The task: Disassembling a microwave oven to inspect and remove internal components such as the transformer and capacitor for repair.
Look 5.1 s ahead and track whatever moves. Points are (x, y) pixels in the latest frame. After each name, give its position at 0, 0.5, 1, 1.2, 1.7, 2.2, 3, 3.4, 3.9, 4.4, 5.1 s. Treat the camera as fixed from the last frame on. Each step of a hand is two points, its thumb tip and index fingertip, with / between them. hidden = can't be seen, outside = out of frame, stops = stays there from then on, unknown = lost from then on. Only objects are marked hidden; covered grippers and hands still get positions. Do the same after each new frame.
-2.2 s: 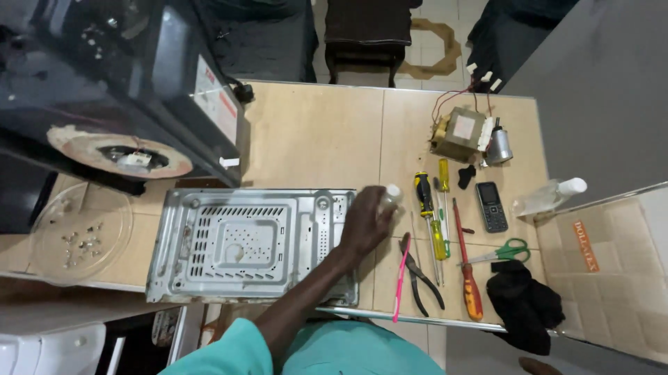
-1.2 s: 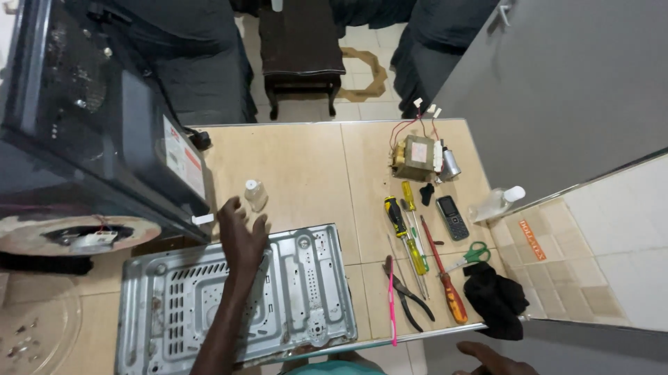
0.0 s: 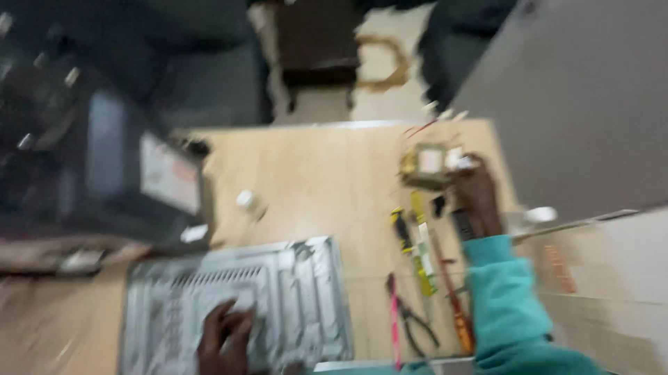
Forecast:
microwave transformer with red wires: (430, 165) (430, 165) (434, 160) (429, 168) (425, 171) (407, 190) (307, 333) (304, 332) (308, 324) (308, 303) (316, 301)
silver capacitor: (467, 164) (464, 166) (466, 160) (473, 152) (472, 154) (470, 162) (356, 276) (356, 287) (357, 288) (366, 282) (370, 283)
left hand: (251, 320)/(233, 303) (277, 289)/(268, 267) (430, 206)/(431, 154) (440, 183)/(435, 137) (437, 184)/(442, 144) (435, 194)/(436, 148) (294, 372)/(304, 306) (299, 372)/(299, 310) (294, 359)/(307, 297) (298, 333)/(314, 274) (308, 327)/(325, 274)
right hand: (451, 176)/(464, 155) (472, 157)/(483, 147) (460, 160)/(471, 151) (462, 151)/(476, 141) (462, 150)/(475, 141) (464, 159)/(471, 146) (344, 285)/(345, 256) (346, 296)/(345, 267) (345, 298)/(348, 269) (356, 290)/(361, 262) (360, 292)/(369, 263)

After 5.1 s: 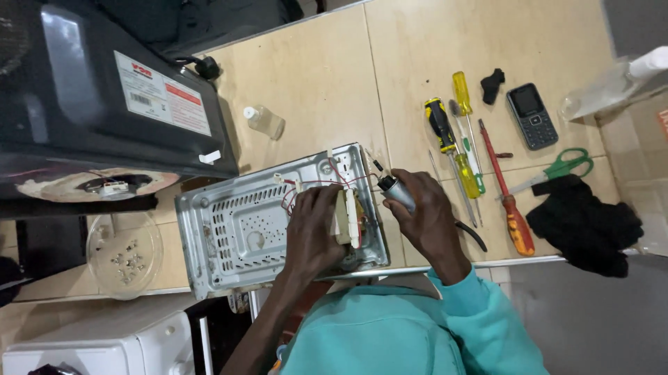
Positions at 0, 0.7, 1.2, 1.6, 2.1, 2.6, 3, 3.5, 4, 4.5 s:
microwave transformer with red wires: (344, 217) (343, 216) (335, 221) (333, 222) (333, 222) (325, 223) (325, 221) (327, 219) (323, 218) (318, 222)
silver capacitor: (397, 194) (395, 193) (387, 189) (385, 188) (353, 191) stops
left hand: (332, 242)/(342, 188) (335, 244)/(343, 188) (330, 251)/(313, 207) (293, 272)/(267, 243) (271, 269)/(253, 246) (307, 257)/(276, 212) (309, 255)/(289, 202) (308, 255)/(296, 207) (311, 255)/(297, 206) (305, 257)/(294, 207)
right hand: (384, 204)/(393, 172) (383, 204)/(392, 173) (375, 197)/(386, 170) (372, 200)/(380, 169) (356, 206)/(367, 180) (339, 254)/(312, 194) (338, 253)/(317, 196) (345, 253)/(320, 197) (336, 252)/(310, 195) (332, 254)/(305, 196)

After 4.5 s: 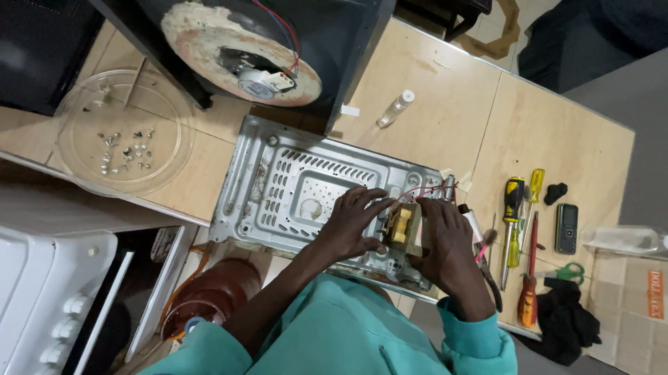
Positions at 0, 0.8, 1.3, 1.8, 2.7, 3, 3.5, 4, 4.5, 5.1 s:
microwave transformer with red wires: (410, 228) (416, 231) (415, 230) (440, 232) (443, 229) (432, 233) (427, 224) (425, 227) (429, 237) (431, 237)
left hand: (387, 255)/(392, 203) (347, 252)/(348, 221) (347, 234)/(351, 211) (370, 233)/(374, 213) (441, 276)/(407, 204) (417, 267)/(398, 210) (396, 263)/(399, 202) (389, 253)/(399, 203) (393, 253)/(399, 202) (394, 258)/(401, 206)
right hand: (411, 264)/(419, 201) (408, 258)/(421, 209) (414, 265)/(418, 210) (451, 261)/(436, 208) (427, 238)/(464, 219) (414, 238)/(453, 234) (408, 229)/(451, 239) (405, 223)/(451, 227) (492, 239)/(506, 232) (534, 256)/(539, 246)

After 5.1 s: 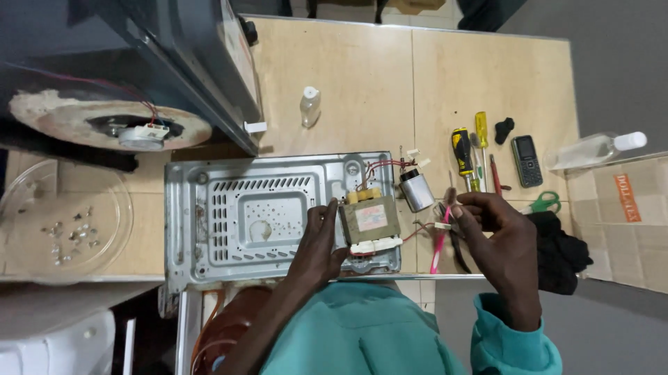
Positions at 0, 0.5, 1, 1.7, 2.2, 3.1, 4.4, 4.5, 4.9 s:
small clear bottle with white cap: (310, 107) (310, 107) (310, 107) (310, 107) (310, 107) (310, 107) (312, 106) (320, 107) (397, 167)
silver capacitor: (416, 191) (416, 191) (434, 179) stops
black-handled pliers: (457, 242) (457, 242) (458, 235) (459, 226) (485, 213) hidden (485, 224) stops
black and yellow screwdriver: (463, 156) (463, 156) (463, 156) (463, 156) (458, 156) (470, 144) (498, 140) stops
yellow-handled screwdriver: (481, 132) (481, 132) (481, 132) (481, 132) (481, 132) (490, 131) (517, 129) stops
yellow-green handled screwdriver: (480, 199) (480, 199) (480, 199) (480, 199) (488, 194) hidden (505, 193) (505, 193) hidden
red and orange screwdriver: (496, 179) (496, 179) (496, 179) (496, 179) (515, 194) (527, 242) (521, 225) (521, 224) (562, 247)
left hand: (345, 252)/(334, 201) (346, 253)/(323, 213) (324, 265)/(294, 239) (321, 245)/(302, 218) (310, 254)/(292, 224) (277, 274)/(257, 248) (320, 107)/(309, 97) (333, 106)/(323, 93) (407, 182)/(400, 151)
right hand: (455, 211)/(460, 199) (459, 190)/(463, 181) (428, 191)/(439, 162) (456, 236)/(464, 221) (483, 221)/(494, 212) (477, 174)/(487, 164) (520, 256)/(526, 252) (523, 257)/(530, 252) (444, 202)/(468, 146)

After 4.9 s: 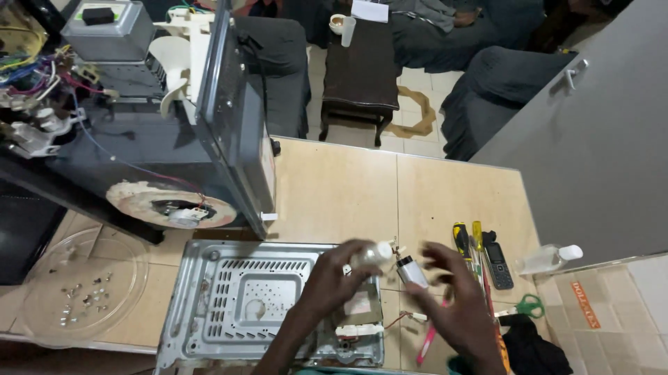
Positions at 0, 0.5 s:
small clear bottle with white cap: (371, 257) (430, 228)
left hand: (377, 269)/(374, 244) (270, 325)/(269, 307)
right hand: (404, 288)/(423, 245) (432, 231)/(436, 221)

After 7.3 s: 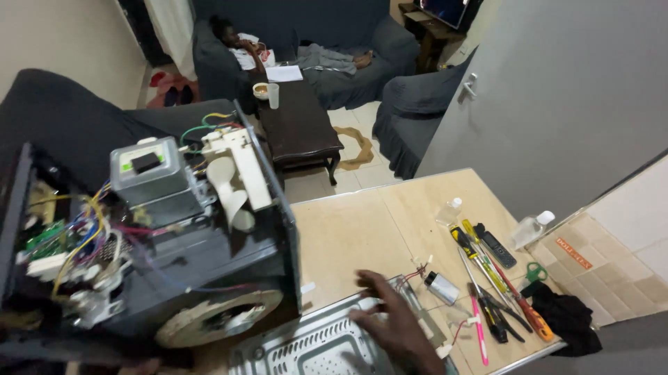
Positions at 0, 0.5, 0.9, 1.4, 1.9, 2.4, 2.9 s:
black microwave oven body: (162, 240) (202, 216) (153, 232) (200, 233) (182, 247) (175, 245) (125, 268)
left hand: (192, 364)/(197, 340) (151, 358)/(145, 348) (108, 364)/(105, 355) (80, 363)/(81, 339) (52, 366)/(55, 361) (73, 361)/(47, 341) outside
right hand: (353, 314)/(359, 274) (299, 315)/(299, 281) (285, 326)/(279, 292) (266, 332)/(260, 301) (249, 342)/(243, 307) (257, 334)/(246, 300) (313, 353)/(309, 327)

